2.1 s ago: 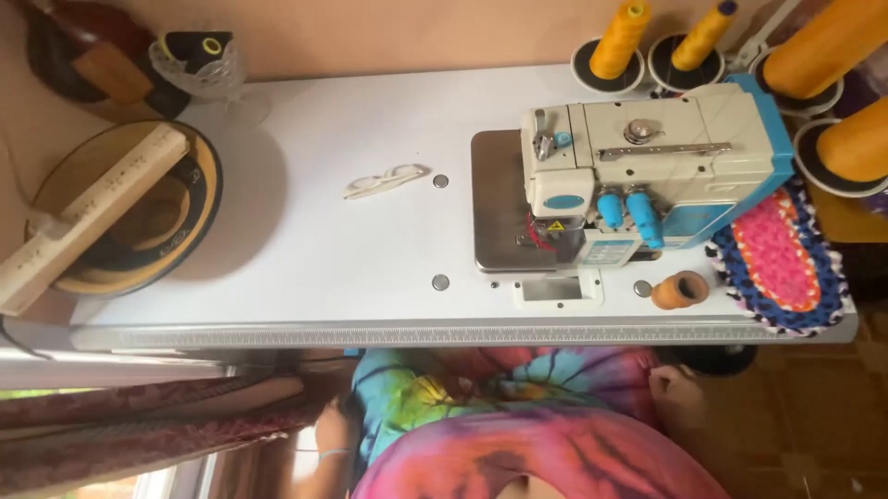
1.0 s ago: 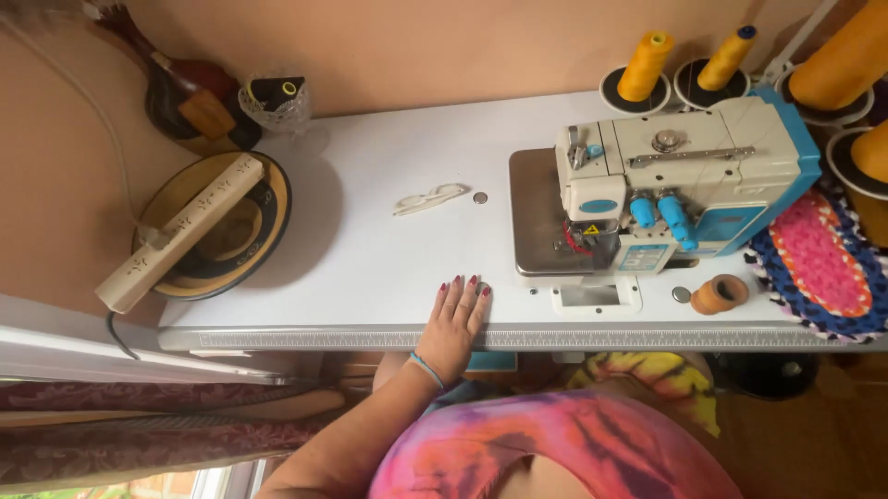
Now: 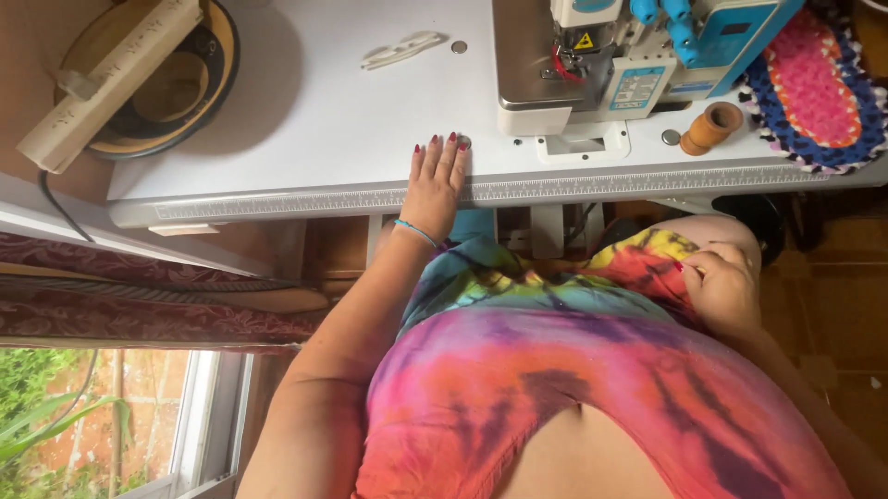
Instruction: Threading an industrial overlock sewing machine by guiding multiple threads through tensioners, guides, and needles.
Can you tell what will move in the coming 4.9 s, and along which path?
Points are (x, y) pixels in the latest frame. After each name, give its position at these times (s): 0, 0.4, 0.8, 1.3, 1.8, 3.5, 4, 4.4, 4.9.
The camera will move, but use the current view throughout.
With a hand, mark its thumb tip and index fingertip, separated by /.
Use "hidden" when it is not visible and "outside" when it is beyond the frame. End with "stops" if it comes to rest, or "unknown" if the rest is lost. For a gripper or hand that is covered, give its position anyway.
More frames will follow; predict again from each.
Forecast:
white eyeglasses: (405, 50) (405, 50) (405, 50) (474, 123) (580, 217) hidden hidden hidden hidden
cream needle guard with blue oval: (588, 8) (588, 8) (588, 8) (588, 8) (588, 8) (588, 8) (581, 23) outside outside
left hand: (451, 185)/(464, 148) (464, 215)/(462, 151) (384, 85)/(394, 31) (456, 152)/(457, 117) (550, 231)/(535, 226) outside/(505, 37) (559, 65)/(552, 69) outside/(578, 10) (571, 120)/(545, 70)
right hand: (690, 268)/(686, 264) (663, 253)/(653, 246) (650, 244)/(650, 249) (652, 222)/(631, 218) (632, 215)/(602, 205) (728, 202)/(718, 177) (593, 167)/(591, 161) (591, 167)/(589, 164) (590, 103)/(598, 134)

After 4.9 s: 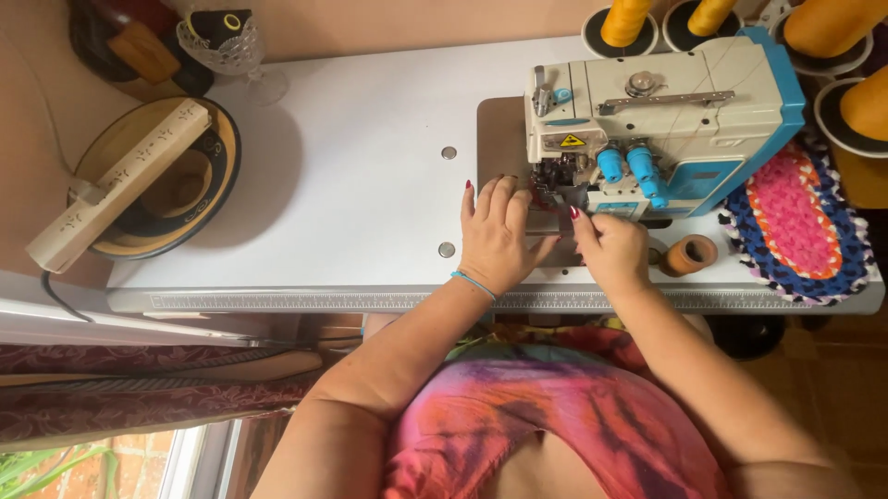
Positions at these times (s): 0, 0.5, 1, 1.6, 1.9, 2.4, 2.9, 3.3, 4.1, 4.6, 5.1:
small orange-brown thread cone: (688, 255) (688, 255) (688, 255) (688, 254) (788, 225) stops
cream looper cover with threading diagram: (615, 209) (622, 207) (625, 244) (613, 258) stops
metal cloth plate: (502, 155) (502, 155) (502, 155) (502, 155) (502, 155) (502, 155) (502, 155) (499, 157) (456, 132) (455, 119) (455, 119)
metal presser foot arm: hidden hidden hidden hidden hidden hidden hidden hidden hidden (529, 198) (539, 180)
left hand: (555, 237)/(527, 197) (563, 241)/(524, 199) (559, 235)/(525, 197) (554, 241)/(525, 193) (549, 235)/(523, 187) (551, 247)/(526, 190) (544, 251)/(526, 190) (540, 246)/(521, 184) (408, 201)/(420, 152) (514, 190)/(492, 160) (564, 186)/(524, 179)
right hand: (576, 215)/(585, 244) (585, 212)/(604, 238) (593, 260)/(609, 290) (666, 266)/(704, 231) (766, 238)/(816, 210) (598, 260)/(582, 243) (566, 252)/(553, 236) (563, 256)/(550, 238) (576, 262)/(554, 238) (547, 80)/(532, 58) (539, 96)/(548, 72)

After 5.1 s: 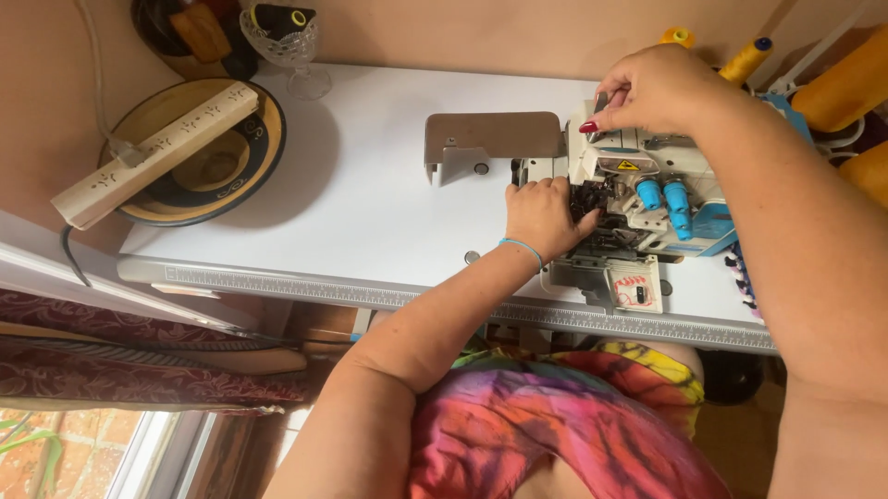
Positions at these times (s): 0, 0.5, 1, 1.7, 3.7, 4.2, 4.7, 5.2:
gold-handled scissors: hidden hidden hidden hidden hidden hidden (878, 420) (678, 389)
metal presser foot arm: (574, 205) (529, 147) (522, 122) (532, 96) hidden hidden (572, 128) (572, 128)
left hand: (597, 214)/(559, 203) (502, 178)/(501, 169) (477, 123)/(481, 114) (498, 102)/(498, 63) unknown
right hand: (592, 128)/(600, 109) (600, 121)/(601, 92) (711, 282)/(706, 276) (732, 384)/(726, 370) outside (686, 365)/(701, 373) (858, 408)/(845, 390) (640, 393)/(613, 388)

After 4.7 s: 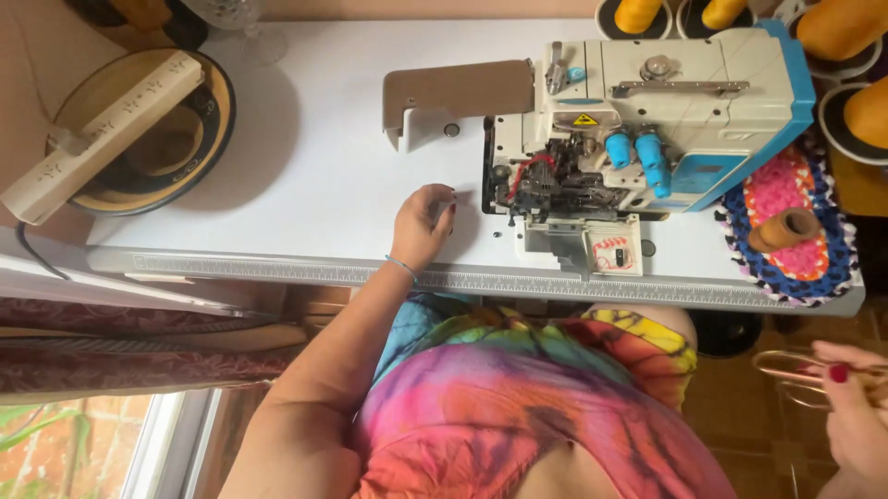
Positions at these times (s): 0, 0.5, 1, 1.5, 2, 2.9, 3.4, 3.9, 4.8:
gold-handled scissors: (853, 377) (632, 360) (464, 311) (450, 299) (583, 301) (577, 292) (569, 279) (572, 275) (577, 282)
left hand: (448, 209)/(451, 199) (510, 363)/(535, 307) (462, 328)/(489, 291) (425, 304)/(459, 283) (475, 230)/(475, 218) (533, 170)/(529, 172) (512, 162)/(504, 164) (499, 158)/(520, 165) (536, 170)/(533, 175)
right hand: (833, 366)/(822, 347) (593, 365)/(567, 360) (467, 336)/(479, 336) (448, 316)/(442, 308) (570, 317)/(564, 261) (569, 273)/(568, 238) (562, 258)/(560, 233) (562, 251)/(559, 226) (567, 261)/(551, 229)

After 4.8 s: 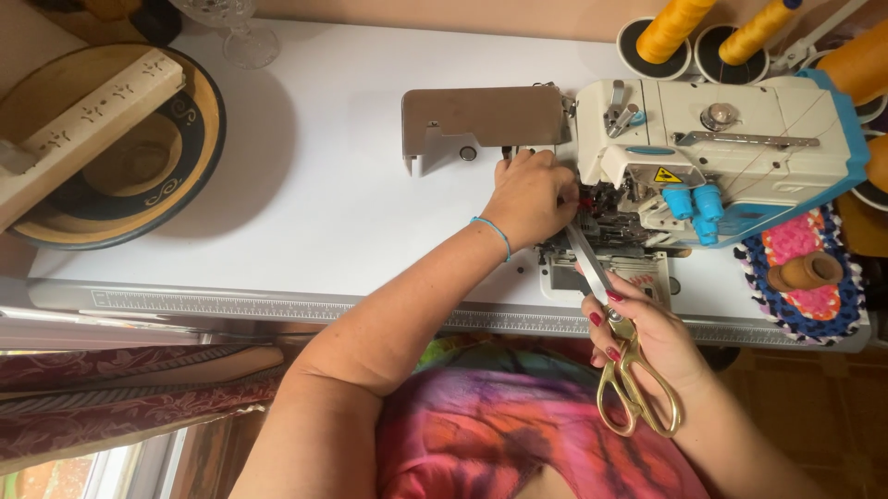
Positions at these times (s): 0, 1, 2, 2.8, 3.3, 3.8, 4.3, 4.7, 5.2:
gold-handled scissors: (617, 324) (775, 378) (714, 289) (729, 268) stops
tangle of red thread: (584, 201) (578, 200) (573, 196) (574, 197) (575, 197) (584, 198) (572, 199) (524, 201) (457, 219)
left hand: (572, 203)/(568, 208) (560, 195)/(560, 202) (540, 185)/(528, 200) (525, 229)/(520, 237) (554, 199)/(560, 179) (578, 196)/(574, 196) (564, 178)/(564, 185) (509, 192)/(517, 186) (404, 221)/(407, 229)
right hand: (613, 306)/(591, 268) (772, 354)/(766, 326) (718, 248)/(737, 242) (675, 299)/(684, 282) (676, 290)/(690, 272) (673, 291)/(682, 275) (672, 290)/(678, 275) (672, 291)/(676, 275) (673, 291)/(672, 279)

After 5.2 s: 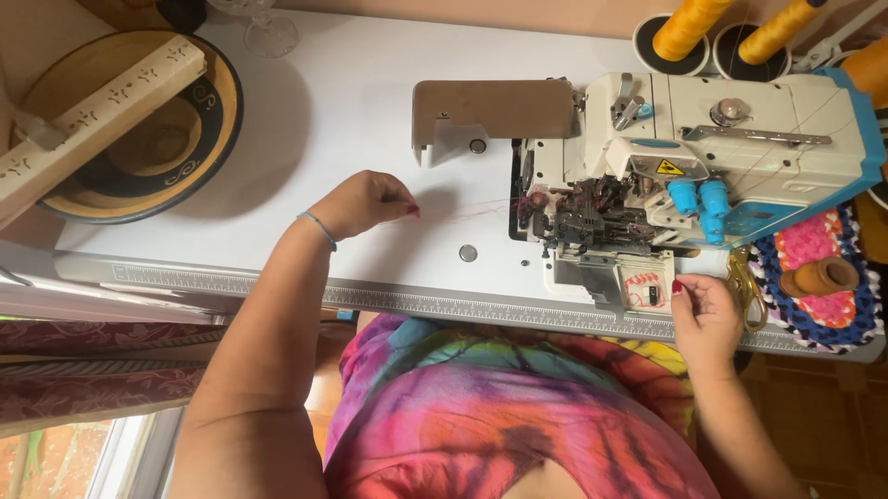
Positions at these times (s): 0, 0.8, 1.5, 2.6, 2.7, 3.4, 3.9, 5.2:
tangle of red thread: (465, 209) (395, 217) (397, 212) (399, 218) (397, 219) (393, 196) (379, 218) (355, 232)
left hand: (412, 209)/(415, 217) (279, 169)/(271, 157) (495, 217)/(491, 225) (483, 215)/(484, 215) (477, 213)/(478, 214) (327, 178)/(298, 163) (265, 199)/(273, 183) (432, 240)/(433, 230)
right hand: (681, 291)/(681, 278) (680, 291)/(680, 279) (683, 295)/(682, 282) (682, 294)/(681, 283) (682, 295)/(681, 283) (679, 294)/(679, 282) (637, 310)/(670, 335) (535, 236)/(552, 262)

